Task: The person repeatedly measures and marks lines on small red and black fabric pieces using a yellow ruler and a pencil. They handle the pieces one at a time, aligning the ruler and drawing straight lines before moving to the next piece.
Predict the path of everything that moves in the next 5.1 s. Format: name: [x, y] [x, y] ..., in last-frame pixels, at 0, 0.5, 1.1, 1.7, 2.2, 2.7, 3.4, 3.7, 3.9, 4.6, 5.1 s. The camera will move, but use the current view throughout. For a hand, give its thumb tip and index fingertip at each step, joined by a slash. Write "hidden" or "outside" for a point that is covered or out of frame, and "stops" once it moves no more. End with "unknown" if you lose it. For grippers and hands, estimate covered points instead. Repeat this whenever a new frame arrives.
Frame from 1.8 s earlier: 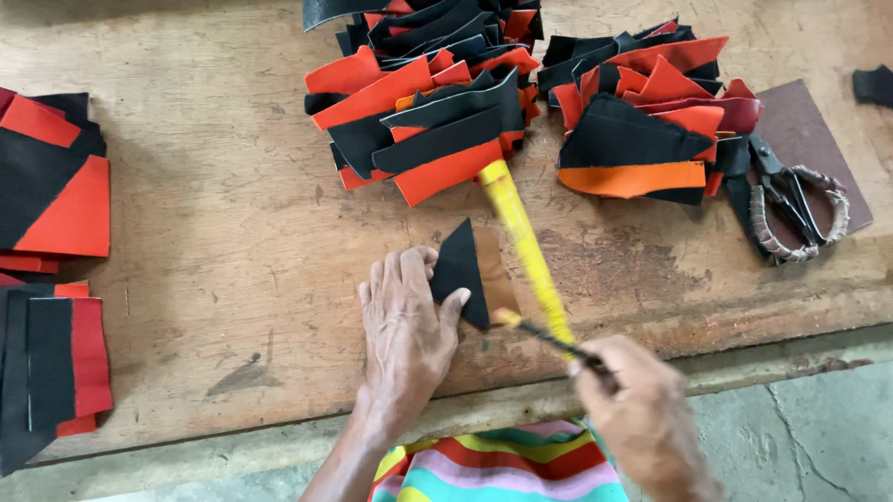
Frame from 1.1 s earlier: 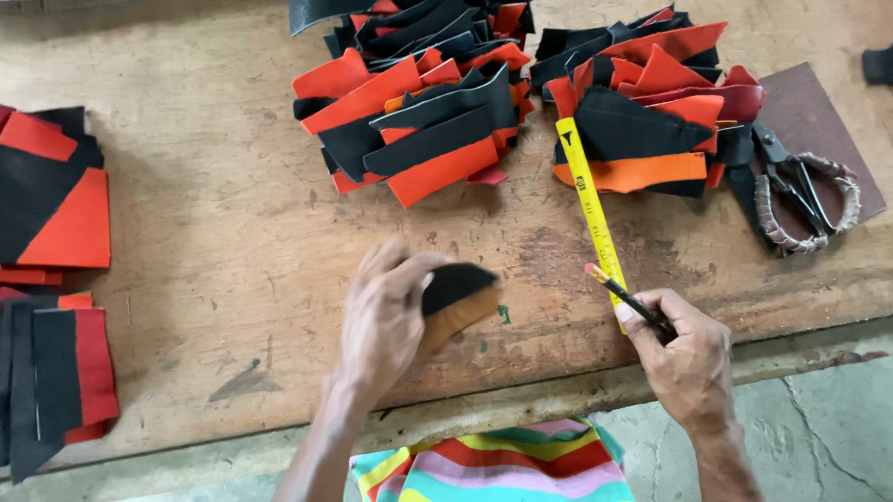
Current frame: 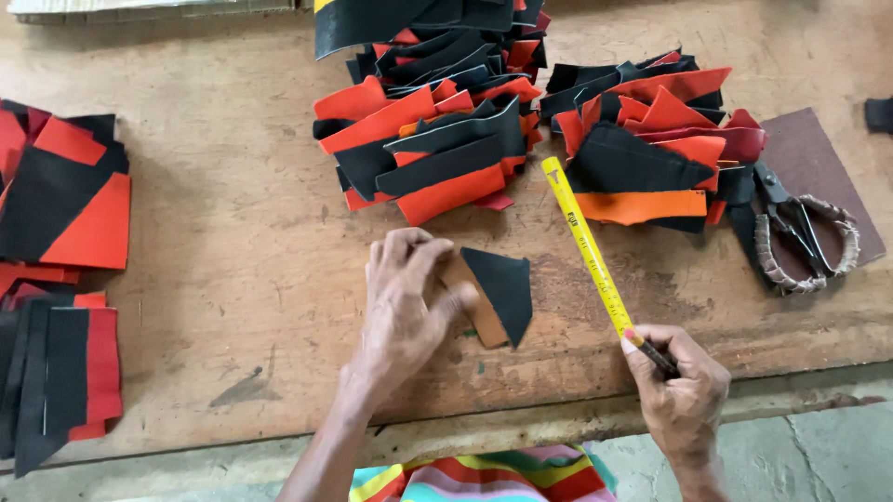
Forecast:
yellow ruler: [589, 251] [591, 256] [590, 253] [587, 259] [536, 298] [505, 315] [506, 321] stops
black pencil with eraser: [652, 354] [659, 363] [659, 368] [650, 371] [506, 452] [464, 461] [491, 434] stops
left hand: [466, 297]/[446, 248] [422, 249]/[420, 209] [443, 264]/[447, 223] [477, 328]/[451, 235] [480, 330]/[458, 247] [492, 352]/[508, 311] [500, 357]/[505, 306] [491, 356]/[492, 308] [474, 346]/[474, 310] [482, 358]/[492, 313] [482, 357]/[495, 311]
right hand: [631, 339]/[639, 335] [631, 339]/[638, 336] [628, 337]/[637, 333] [626, 339]/[638, 330] [536, 410]/[538, 400] [510, 450]/[496, 417] [520, 448]/[527, 373] stops

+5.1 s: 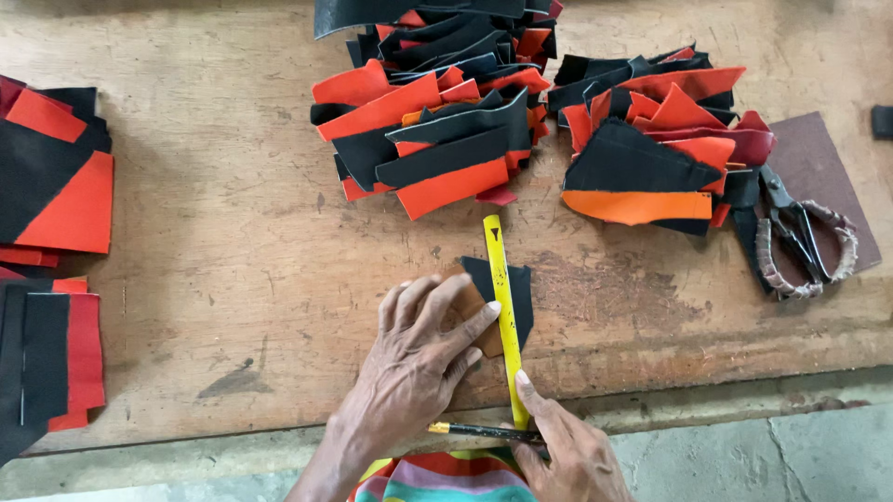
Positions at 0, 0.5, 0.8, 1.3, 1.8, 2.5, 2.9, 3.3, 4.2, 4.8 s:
black and brown leather piece: [488, 303] [492, 306] [493, 305] [494, 307] [496, 308] [494, 308] [495, 308] [493, 308] [482, 285] [480, 284]
yellow ruler: [507, 321] [508, 322] [510, 323] [516, 318] [514, 324] [512, 324] [514, 321] [514, 319] [513, 307] [594, 290]
black pencil with eraser: [488, 432] [534, 434] [529, 422] [546, 429] [530, 441] [530, 444] [536, 440] [540, 437] [572, 376] [654, 366]
left hand: [478, 359]/[493, 311] [498, 352]/[507, 303] [487, 346]/[510, 302] [471, 346]/[515, 307] [486, 344]/[516, 307] [504, 359]/[506, 309] [501, 374]/[506, 306] [492, 389]/[506, 302] [469, 341]/[455, 250] [410, 286]/[407, 244]
right hand: [515, 447]/[522, 367] [527, 443]/[528, 377] [520, 444]/[539, 371] [552, 432]/[559, 373] [536, 441]/[549, 383] [552, 440]/[548, 385] [553, 434]/[554, 384] [553, 430]/[555, 382] [582, 396]/[594, 378] [640, 389]/[659, 378]

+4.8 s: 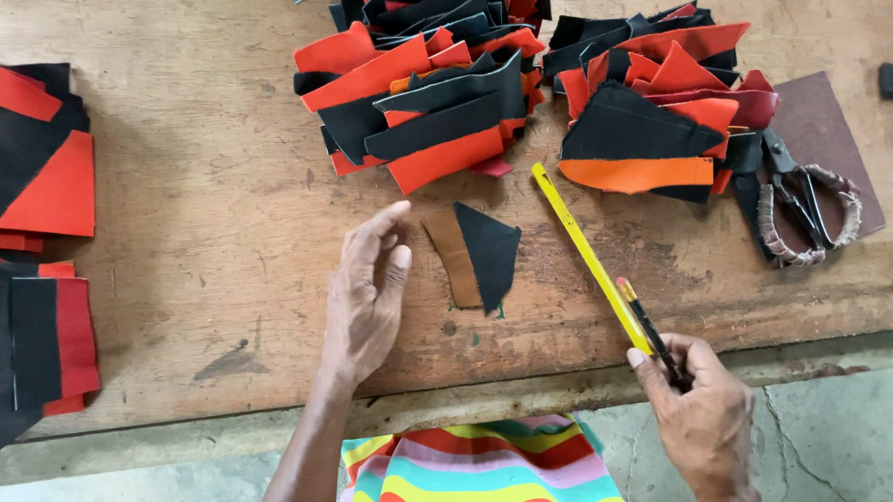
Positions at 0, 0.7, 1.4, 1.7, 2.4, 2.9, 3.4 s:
black and brown leather piece: [476, 254] [482, 258] [488, 272] stops
yellow ruler: [592, 259] [560, 305] [496, 300] [502, 298] stops
black pencil with eraser: [652, 333] [626, 398] [532, 402] stops
left hand: [404, 257]/[400, 214] [476, 306]/[460, 210] [483, 314]/[473, 252] [480, 313]/[482, 266] [483, 313]/[487, 263] stops
right hand: [637, 357]/[656, 345] [594, 411]/[606, 399] [527, 408]/[547, 400] stops

